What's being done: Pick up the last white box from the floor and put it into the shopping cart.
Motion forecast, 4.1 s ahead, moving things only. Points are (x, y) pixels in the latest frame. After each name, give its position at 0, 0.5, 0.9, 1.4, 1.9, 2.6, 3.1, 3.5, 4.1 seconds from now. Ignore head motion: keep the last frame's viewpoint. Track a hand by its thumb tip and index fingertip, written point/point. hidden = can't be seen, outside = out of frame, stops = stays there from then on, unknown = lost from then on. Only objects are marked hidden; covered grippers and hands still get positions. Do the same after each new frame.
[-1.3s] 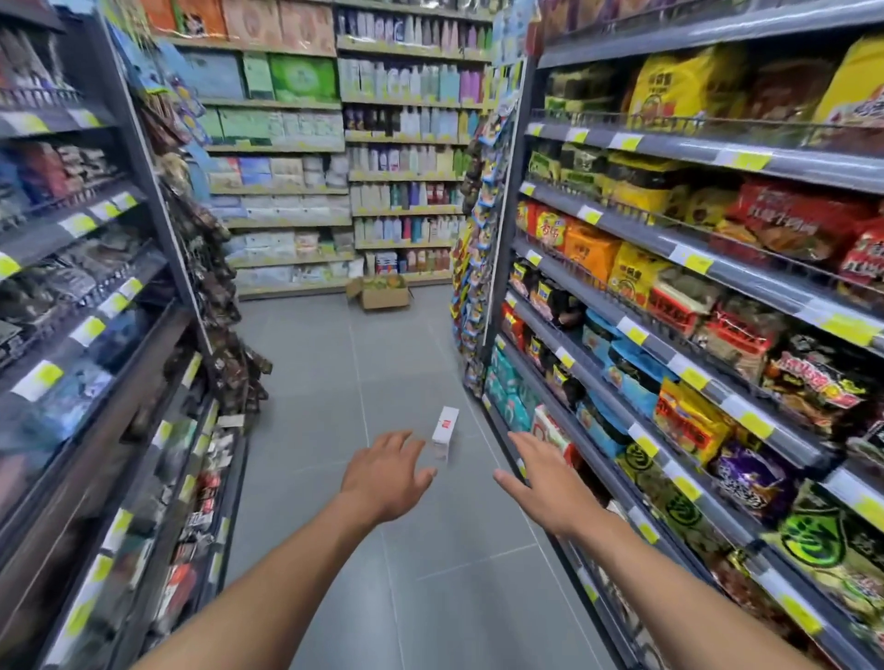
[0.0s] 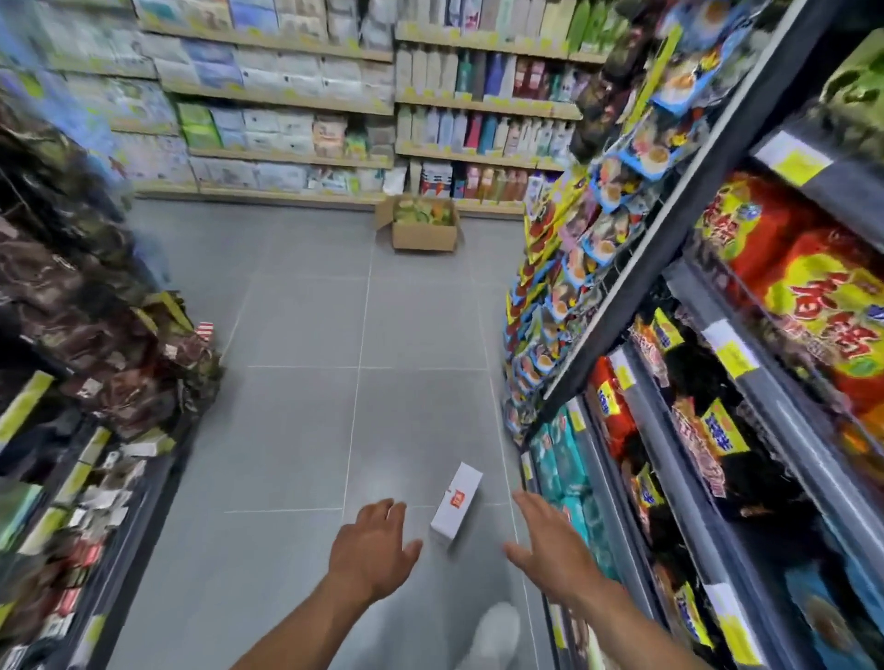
white box with red logo: (457, 501) (457, 501) (457, 501) (455, 500) (430, 441) (307, 375) (222, 448) outside hidden
left hand: (419, 535)/(402, 498) (466, 485)/(441, 467) (467, 507)/(434, 490) (457, 511)/(439, 487) (421, 450)/(413, 418) (291, 396)/(266, 352) (243, 477)/(145, 441) outside unknown
right hand: (500, 537)/(516, 486) (497, 475)/(479, 450) (466, 495)/(448, 472) (462, 503)/(447, 479) (435, 454)/(428, 416) (326, 394)/(305, 335) (273, 442)/(165, 394) outside unknown

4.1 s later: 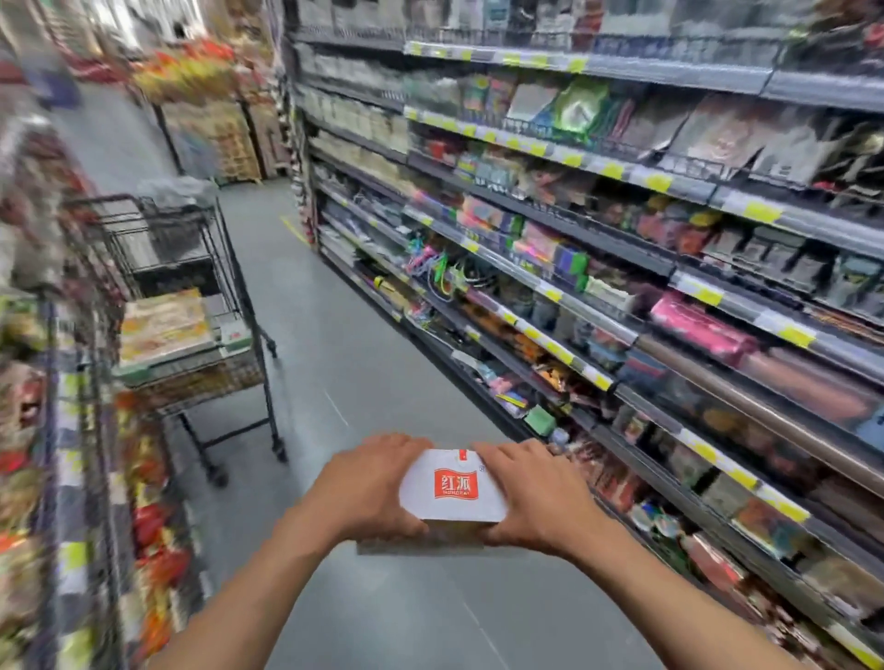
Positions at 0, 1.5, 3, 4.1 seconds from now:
white box with red logo: (453, 495) (244, 236) (214, 283) (217, 293)
left hand: (434, 524)/(434, 444) (245, 242)/(224, 229) (225, 286)/(196, 295) (215, 300)/(204, 308)
right hand: (472, 532)/(471, 446) (257, 237)/(238, 222) (220, 280)/(198, 286) (221, 289)/(205, 298)

